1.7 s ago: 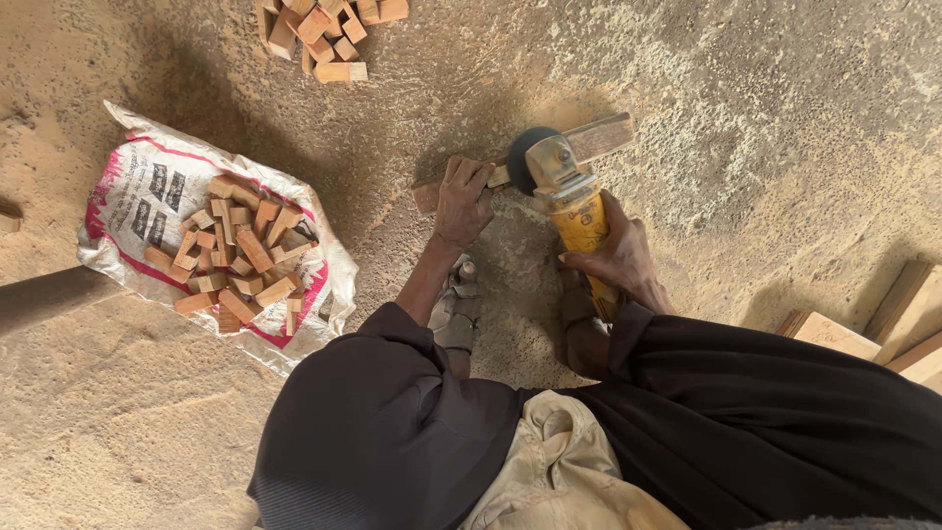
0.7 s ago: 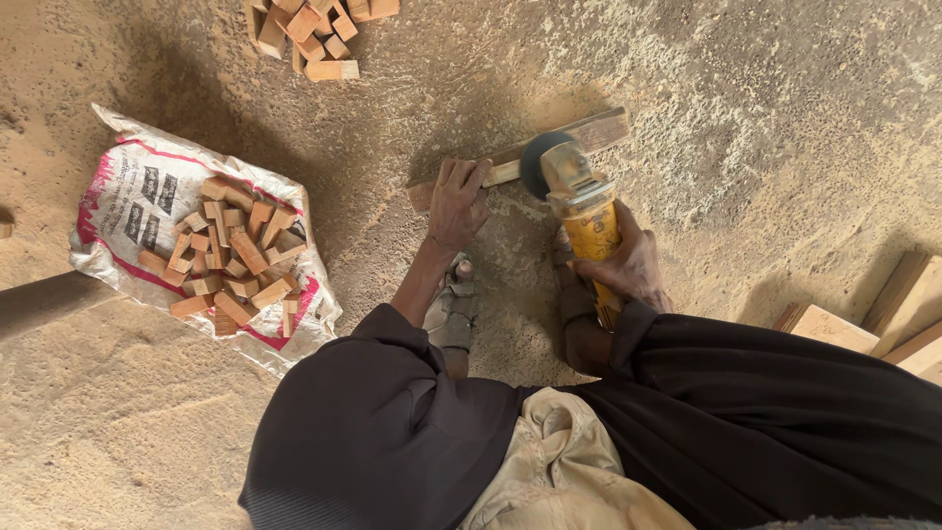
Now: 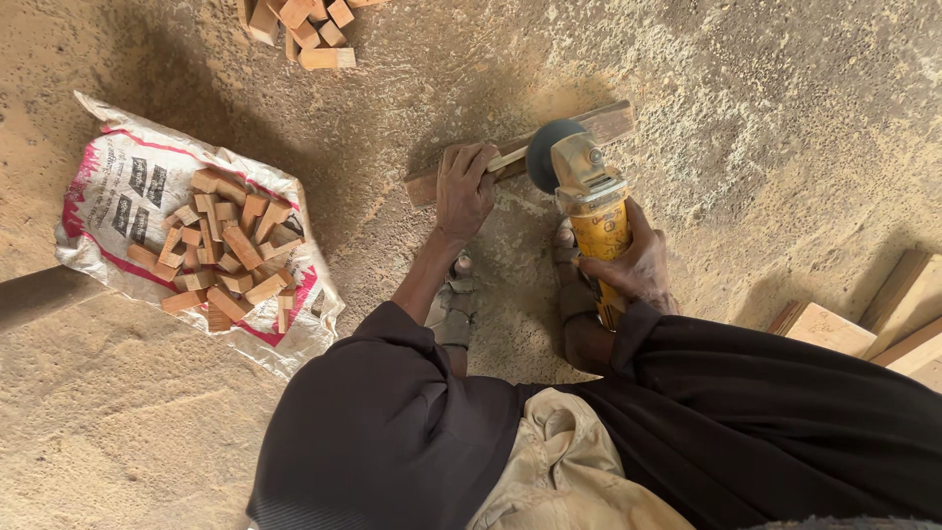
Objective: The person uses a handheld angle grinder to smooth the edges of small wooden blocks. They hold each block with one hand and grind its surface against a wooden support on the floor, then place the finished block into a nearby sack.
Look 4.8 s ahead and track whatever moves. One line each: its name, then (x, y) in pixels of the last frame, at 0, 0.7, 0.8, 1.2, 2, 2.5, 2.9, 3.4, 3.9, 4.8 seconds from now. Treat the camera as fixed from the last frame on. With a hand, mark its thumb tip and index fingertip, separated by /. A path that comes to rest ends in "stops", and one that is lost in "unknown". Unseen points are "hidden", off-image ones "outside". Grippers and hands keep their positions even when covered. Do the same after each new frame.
yellow angle grinder: (595, 203) (578, 210) (574, 210) (574, 209) (595, 206) (611, 202) (610, 201) (606, 201) (607, 201) (599, 208)
left hand: (489, 170)/(493, 146) (482, 173)/(488, 140) (482, 171)/(484, 133) (484, 169)/(479, 133) (485, 171)/(492, 143) (496, 172)/(501, 147) (491, 178)/(493, 150) (486, 171)/(491, 149) (485, 166)/(490, 149) (489, 172)/(498, 153)

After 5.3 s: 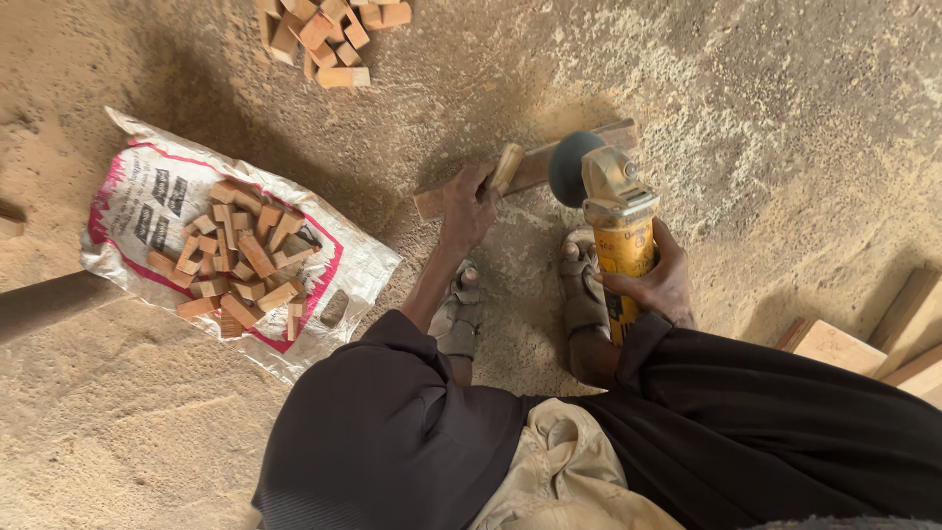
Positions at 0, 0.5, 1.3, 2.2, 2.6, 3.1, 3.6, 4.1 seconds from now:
small pale wooden block: (505, 168) (482, 176) (496, 179) (505, 187) (504, 185) (506, 188) (514, 195) (509, 183)
left hand: (498, 187)/(498, 163) (496, 186)/(471, 149) (493, 182)/(497, 162) (498, 178)/(517, 173) (500, 175)/(518, 169) (499, 179)/(519, 174) (499, 179)/(516, 182) (500, 171)/(514, 172)

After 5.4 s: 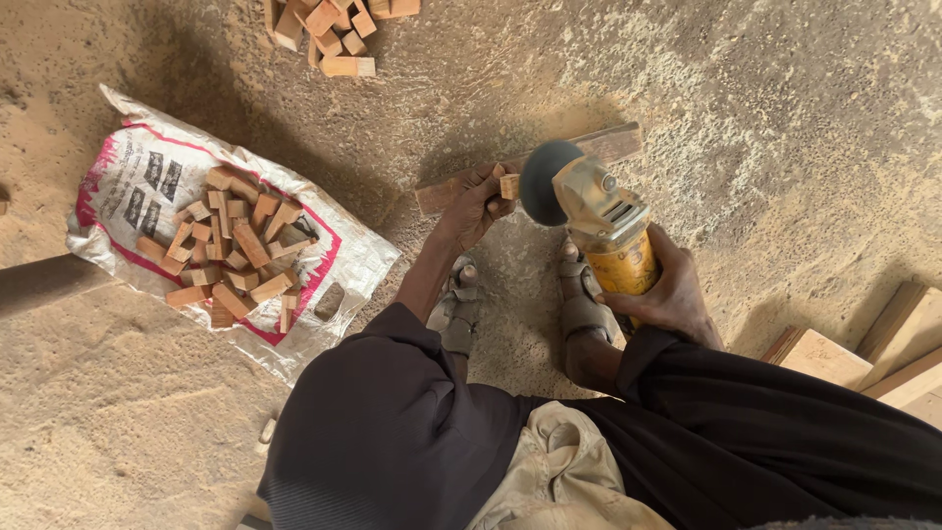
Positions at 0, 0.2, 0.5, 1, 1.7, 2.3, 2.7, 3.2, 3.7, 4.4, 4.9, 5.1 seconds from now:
yellow angle grinder: (609, 233) (606, 235) (611, 234) (632, 227) (600, 229) (591, 227) (583, 225) (586, 222) (614, 220) (604, 225) (606, 226) (612, 222)
left hand: (499, 167)/(516, 174) (502, 170)/(519, 175) (503, 172)/(518, 178) (505, 174)/(513, 166) (491, 187)/(491, 170) (495, 191)/(498, 169) (495, 191)/(500, 170) (494, 189)/(499, 169) (506, 193)/(507, 165) (503, 186)/(511, 158) (506, 189)/(516, 159) (507, 193)/(517, 163)
right hand: (600, 297)/(618, 237) (595, 301)/(613, 235) (598, 299)/(619, 236) (611, 292)/(637, 227) (588, 285)/(619, 224) (582, 283)/(615, 214) (578, 281)/(606, 211) (580, 277)/(607, 209) (593, 278)/(623, 226) (591, 289)/(610, 228) (596, 288)/(613, 229) (599, 286)/(615, 225)

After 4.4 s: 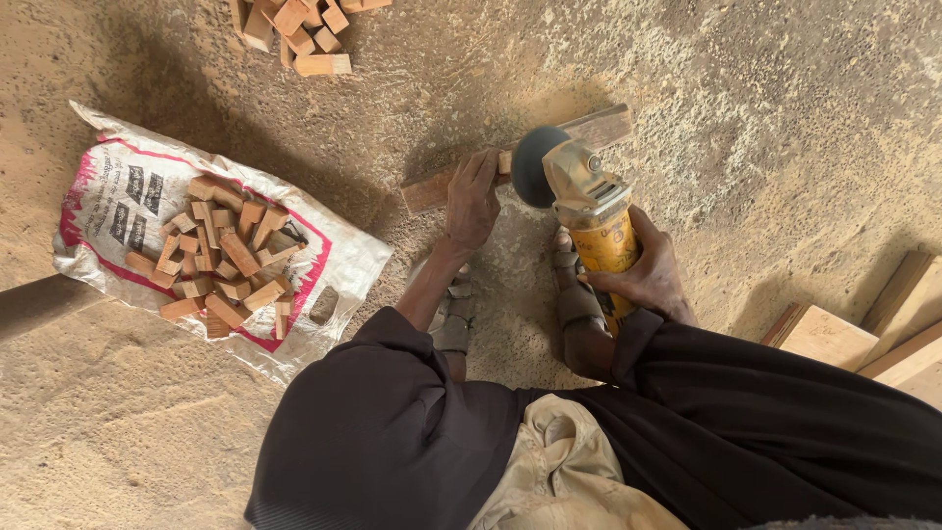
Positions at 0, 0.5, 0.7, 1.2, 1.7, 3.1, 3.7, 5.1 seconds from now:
yellow angle grinder: (595, 212) (597, 212) (602, 208) (618, 205) (616, 205) (612, 202) (618, 203) (597, 217)
right hand: (584, 278)/(601, 214) (589, 277)/(604, 215) (592, 274)/(606, 211) (599, 272)/(621, 208) (596, 271)/(618, 209) (591, 266)/(613, 210) (601, 269)/(621, 209) (589, 284)/(603, 218)

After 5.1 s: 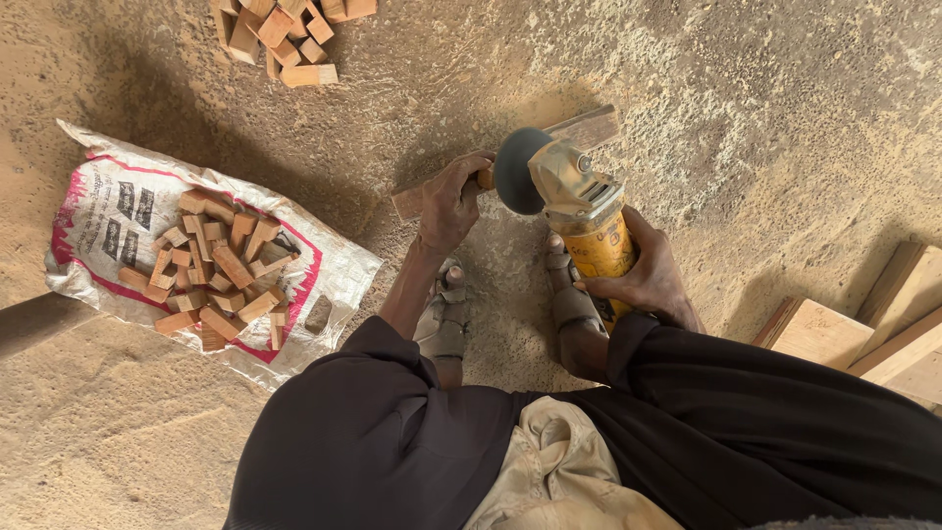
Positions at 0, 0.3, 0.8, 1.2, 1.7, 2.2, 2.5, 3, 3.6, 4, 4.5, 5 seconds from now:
yellow angle grinder: (586, 218) (595, 208) (601, 205) (608, 205) (607, 204) (604, 205) (600, 207) (603, 207) (603, 205) (597, 204) (596, 205) (573, 211)
small pale wooden block: (487, 178) (496, 175) (498, 174) (485, 158) (487, 155) (489, 159) (491, 156) (495, 153) (495, 153) (495, 160) (491, 170) (489, 181)
left hand: (480, 179)/(487, 161) (477, 178)/(486, 165) (472, 187)/(480, 164) (471, 169)/(460, 139) (471, 168)/(467, 141) (475, 171)/(480, 148) (474, 168)/(486, 151) (469, 163)/(487, 162) (476, 161)/(481, 160) (482, 166)/(483, 167) (484, 183)/(479, 161) (480, 193)/(480, 168)
right hand: (580, 285)/(592, 219) (587, 274)/(602, 214) (591, 274)/(606, 211) (594, 273)/(609, 209) (592, 274)/(606, 209) (592, 275)/(604, 213) (587, 277)/(599, 214) (589, 274)/(602, 212) (585, 271)/(604, 212) (581, 267)/(605, 212) (579, 267)/(606, 208) (566, 267)/(598, 199)

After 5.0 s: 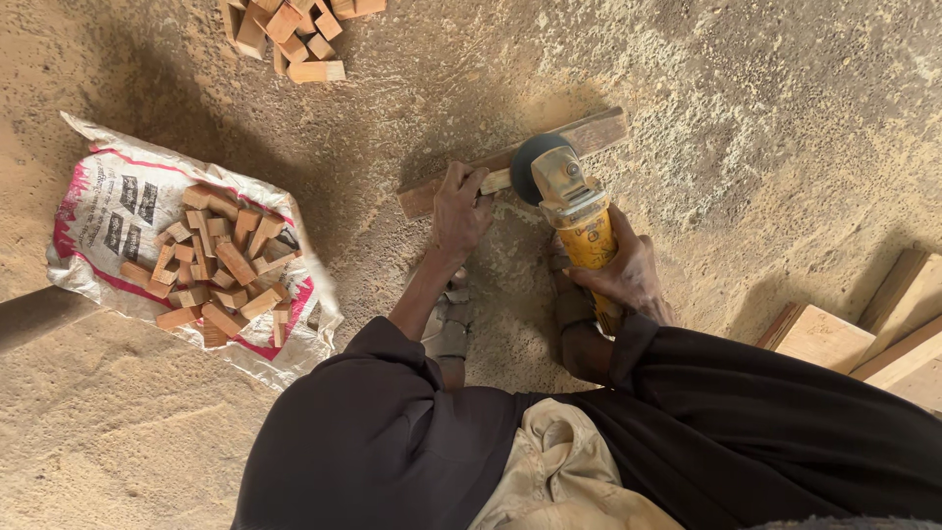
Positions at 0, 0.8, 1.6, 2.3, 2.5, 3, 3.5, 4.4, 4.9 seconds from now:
yellow angle grinder: (578, 213) (578, 205) (588, 212) (611, 212) (616, 212) (626, 202) (627, 198) (640, 167) (641, 175)
small pale wooden block: (495, 181) (496, 180) (497, 176) (399, 143) (381, 137) (299, 49) outside stops
left hand: (485, 194)/(486, 169) (485, 198)/(487, 171) (489, 190)/(481, 168) (402, 157)/(396, 150) (389, 145)/(381, 140) (316, 60)/(307, 50) (311, 83)/(298, 54) (236, 248)/(219, 240) (232, 243)/(213, 239)
right hand: (571, 269)/(604, 201) (569, 264)/(601, 194) (579, 269)/(606, 207) (590, 264)/(623, 215) (593, 264)/(627, 215) (598, 254)/(630, 209) (600, 250)/(631, 210) (585, 221)/(609, 171) (585, 224)/(611, 172)

